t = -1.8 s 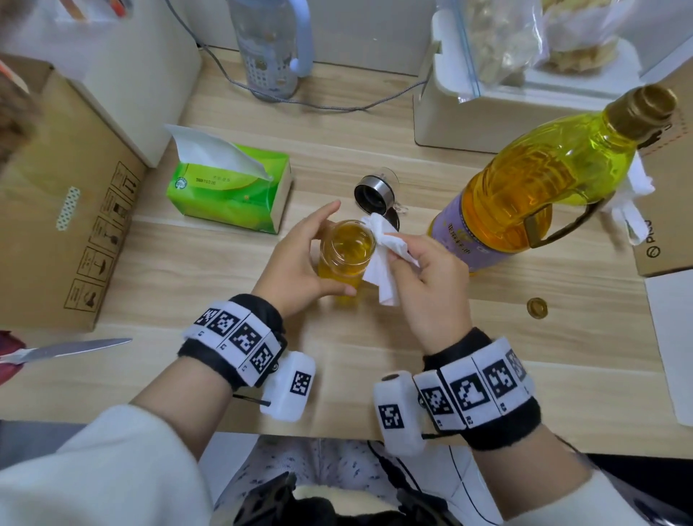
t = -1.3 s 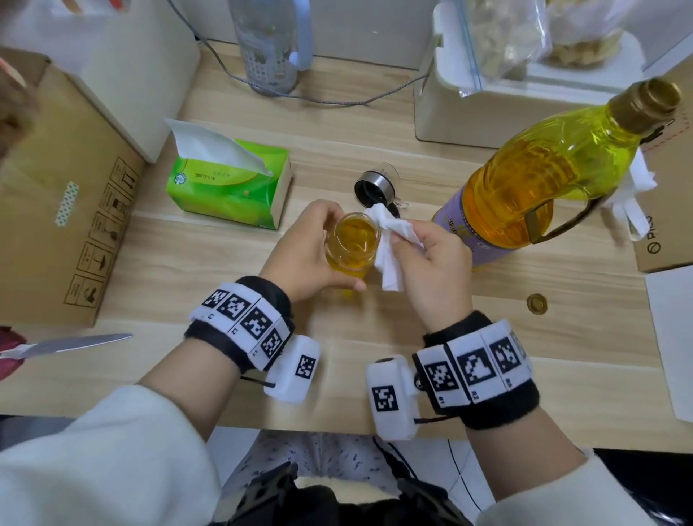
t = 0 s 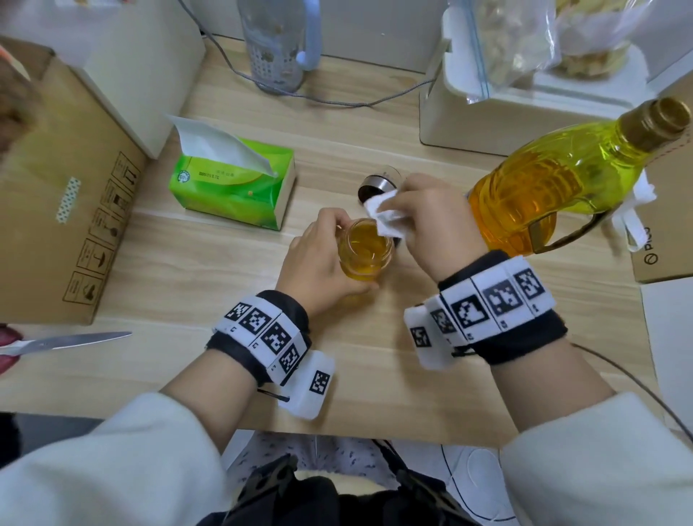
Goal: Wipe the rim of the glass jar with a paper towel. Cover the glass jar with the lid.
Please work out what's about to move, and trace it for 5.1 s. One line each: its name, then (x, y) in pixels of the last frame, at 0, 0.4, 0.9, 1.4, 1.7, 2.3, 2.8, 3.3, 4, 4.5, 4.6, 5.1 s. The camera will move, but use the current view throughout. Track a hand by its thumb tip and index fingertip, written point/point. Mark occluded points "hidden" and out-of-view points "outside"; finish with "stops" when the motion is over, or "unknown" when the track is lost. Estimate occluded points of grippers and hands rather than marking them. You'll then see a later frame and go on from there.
white paper towel: (386, 214) (323, 169) (363, 209) stops
small glass jar: (364, 251) (326, 256) (321, 257) (322, 256) (335, 256) (352, 257) (381, 212) (463, 88) (509, 12) (548, 49) (592, 3) outside
metal spout lid with black handle: (378, 189) (378, 189) (378, 189) (387, 216) (377, 204) (377, 222) (437, 126) hidden hidden hidden hidden hidden
left hand: (382, 289)/(351, 228) (347, 292)/(321, 227) (339, 295)/(319, 226) (339, 297)/(317, 229) (348, 294)/(334, 229) (375, 281)/(371, 224) (396, 269)/(394, 203) (475, 198)/(480, 84) (550, 102)/outside (590, 130)/outside (619, 107)/outside (624, 112)/outside
right hand: (392, 217)/(381, 213) (340, 180)/(341, 147) (374, 175)/(402, 166) (390, 193)/(409, 199) (358, 218)/(392, 174) (356, 260)/(376, 195) (358, 204)/(419, 74) unknown

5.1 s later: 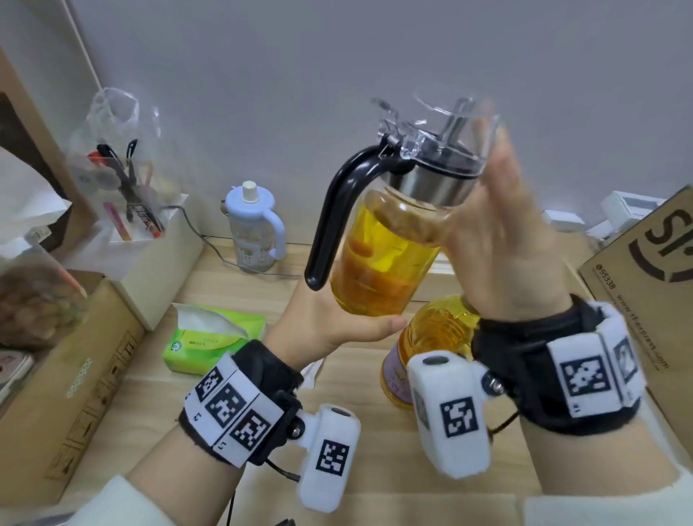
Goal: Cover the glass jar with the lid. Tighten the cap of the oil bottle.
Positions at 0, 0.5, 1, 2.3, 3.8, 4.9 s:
small glass jar: (386, 252) (372, 249) (361, 241) (383, 294) (327, 395) (327, 395)
metal spout lid with black handle: (436, 161) (405, 168) (383, 158) (417, 221) (320, 387) (320, 387)
gold bottle cap: (484, 436) (484, 436) (484, 436) (484, 436) (484, 436) (504, 332)
left hand: (408, 326)/(402, 258) (393, 318)/(377, 251) (386, 307)/(368, 242) (397, 347)/(385, 280) (334, 389)/(329, 335) (491, 350)/(439, 287)
right hand: (457, 151)/(449, 111) (414, 211)/(427, 108) (486, 153)/(476, 74) (358, 248)/(398, 161) (387, 425)/(388, 411) (493, 343)/(502, 316)

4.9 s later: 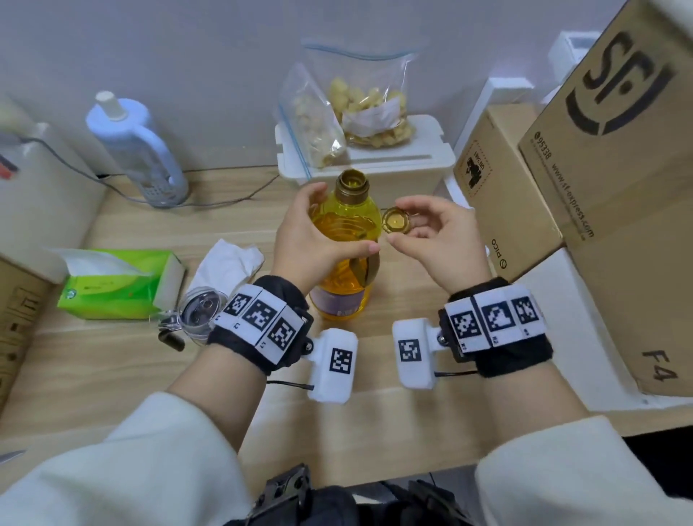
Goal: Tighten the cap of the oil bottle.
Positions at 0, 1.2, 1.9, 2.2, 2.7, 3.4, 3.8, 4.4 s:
gold bottle cap: (396, 221) (340, 157) (331, 167) (331, 167) (331, 168) (340, 176) (346, 179) hidden
left hand: (379, 244)/(326, 182) (378, 249)/(349, 183) (374, 247)/(347, 180) (378, 248)/(358, 194) (375, 249)/(351, 188) (373, 253)/(351, 188) (372, 260)/(357, 193) (367, 275)/(364, 225)
right hand: (386, 236)/(393, 204) (357, 188)/(334, 156) (338, 198)/(333, 157) (322, 178)/(363, 169) (331, 180)/(345, 145) (334, 190)/(359, 166) (339, 193)/(355, 169) (334, 186)/(366, 177)

